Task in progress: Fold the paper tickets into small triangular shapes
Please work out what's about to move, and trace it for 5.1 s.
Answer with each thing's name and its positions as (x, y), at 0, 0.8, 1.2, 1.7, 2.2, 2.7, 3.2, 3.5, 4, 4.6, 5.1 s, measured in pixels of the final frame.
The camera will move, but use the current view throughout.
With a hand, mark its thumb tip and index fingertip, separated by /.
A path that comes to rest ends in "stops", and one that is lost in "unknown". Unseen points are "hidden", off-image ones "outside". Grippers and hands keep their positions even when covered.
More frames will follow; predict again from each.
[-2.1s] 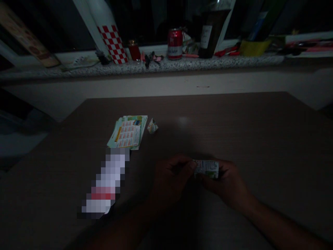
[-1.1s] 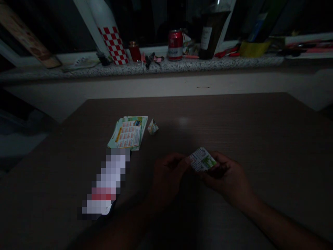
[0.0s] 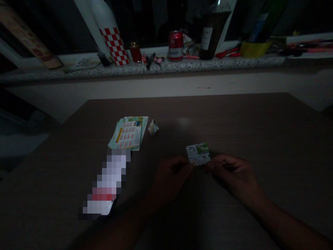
green and white printed paper ticket: (198, 154) (202, 164) (202, 164) (201, 162) (201, 163) (201, 165) (200, 167) (198, 174) (201, 170) (204, 179) (207, 181)
left hand: (193, 164)/(194, 171) (190, 169)/(194, 165) (191, 171)/(195, 166) (195, 172)/(196, 170) (194, 168)/(192, 172) (193, 169)/(188, 173) (196, 169)/(189, 169) (198, 168)/(198, 175) (195, 164)/(195, 171) (199, 173)/(197, 181) (201, 175)/(199, 182)
right hand: (207, 164)/(208, 170) (213, 169)/(210, 164) (212, 173)/(211, 167) (211, 171)/(211, 170) (207, 167)/(213, 174) (208, 166)/(212, 174) (208, 167)/(218, 174) (205, 173)/(216, 175) (200, 179)/(197, 184) (209, 178)/(212, 195) (215, 171)/(221, 197)

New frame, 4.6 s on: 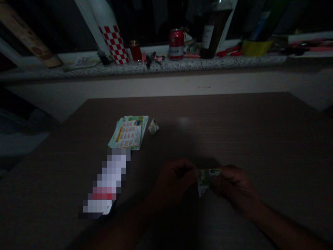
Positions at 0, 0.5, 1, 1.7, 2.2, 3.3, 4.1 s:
green and white printed paper ticket: (205, 179) (208, 181) (207, 179) (206, 174) (204, 170) (202, 176) (213, 184)
left hand: (200, 173)/(198, 180) (202, 174)/(200, 182) (201, 172)/(198, 180) (199, 169)/(199, 176) (197, 166)/(197, 171) (197, 170)/(196, 174) (203, 178)/(201, 188)
right hand: (210, 178)/(213, 195) (216, 171)/(222, 197) (215, 181)/(221, 200) (204, 186)/(218, 204) (200, 186)/(210, 204) (206, 182)/(203, 190) (204, 183)/(208, 186)

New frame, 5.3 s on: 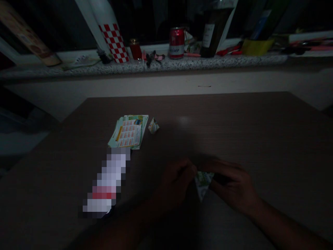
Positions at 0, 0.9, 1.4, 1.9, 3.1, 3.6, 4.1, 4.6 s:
green and white printed paper ticket: (203, 183) (211, 186) (210, 188) (212, 190) (205, 164) (203, 159) (203, 158) (204, 165)
left hand: (196, 166)/(191, 180) (204, 171)/(202, 193) (205, 171)/(214, 201) (207, 173)/(218, 205) (201, 171)/(199, 179) (200, 170)/(202, 172) (202, 168)/(202, 173) (202, 172)/(200, 176)
right hand: (207, 178)/(200, 174) (201, 183)/(205, 195) (202, 184)/(207, 202) (203, 188)/(210, 212) (210, 172)/(214, 162) (204, 171)/(202, 169) (203, 169)/(204, 177) (205, 174)/(201, 177)

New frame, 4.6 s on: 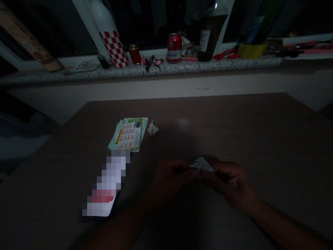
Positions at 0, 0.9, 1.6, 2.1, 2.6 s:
green and white printed paper ticket: (201, 166) (201, 170) (205, 180) (205, 189) (200, 186)
left hand: (200, 173)/(198, 177) (197, 170)/(199, 175) (202, 179)/(203, 186) (199, 177)/(194, 191) (197, 172)/(185, 190)
right hand: (202, 175)/(199, 179) (201, 175)/(200, 180) (205, 179)/(208, 191) (199, 189)/(206, 197) (202, 193)/(215, 208)

